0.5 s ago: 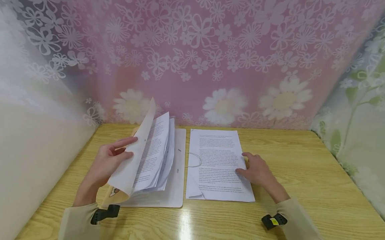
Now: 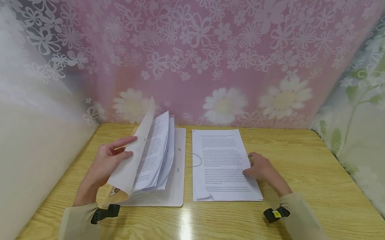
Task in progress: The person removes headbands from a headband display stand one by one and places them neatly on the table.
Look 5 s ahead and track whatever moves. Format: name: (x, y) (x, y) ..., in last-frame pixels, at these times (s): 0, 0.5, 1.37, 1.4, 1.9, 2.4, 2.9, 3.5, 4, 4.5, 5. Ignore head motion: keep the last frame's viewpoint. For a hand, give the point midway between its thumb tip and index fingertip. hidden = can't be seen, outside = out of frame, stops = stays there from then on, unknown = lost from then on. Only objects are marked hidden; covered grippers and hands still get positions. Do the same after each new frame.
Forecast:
stapled white printed document: (223, 163) (224, 162) (223, 161) (224, 162) (229, 163) (235, 151) (237, 147) (226, 149) (216, 151) (209, 150) (200, 151)
right hand: (251, 164) (250, 169) (249, 164) (249, 163) (255, 161) (263, 154) (265, 152) (253, 152) (245, 153) (238, 152) (229, 152)

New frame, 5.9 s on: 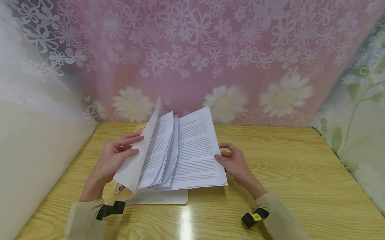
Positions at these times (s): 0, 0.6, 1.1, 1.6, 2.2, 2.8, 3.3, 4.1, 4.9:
stapled white printed document: (190, 150) (186, 151) (184, 154) (183, 155) stops
right hand: (219, 151) (210, 151) (206, 148) (201, 147) (197, 145) (191, 146) (188, 146) (191, 154) (185, 156)

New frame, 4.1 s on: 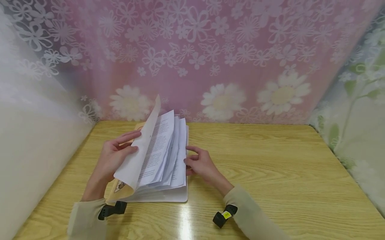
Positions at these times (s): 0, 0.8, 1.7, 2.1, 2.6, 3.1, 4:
left hand: (145, 140) (149, 140) (176, 155) (182, 160) (186, 163) (171, 162) (168, 166)
right hand: (189, 153) (183, 155) (205, 152) (208, 151) (206, 153) (207, 154) (191, 154)

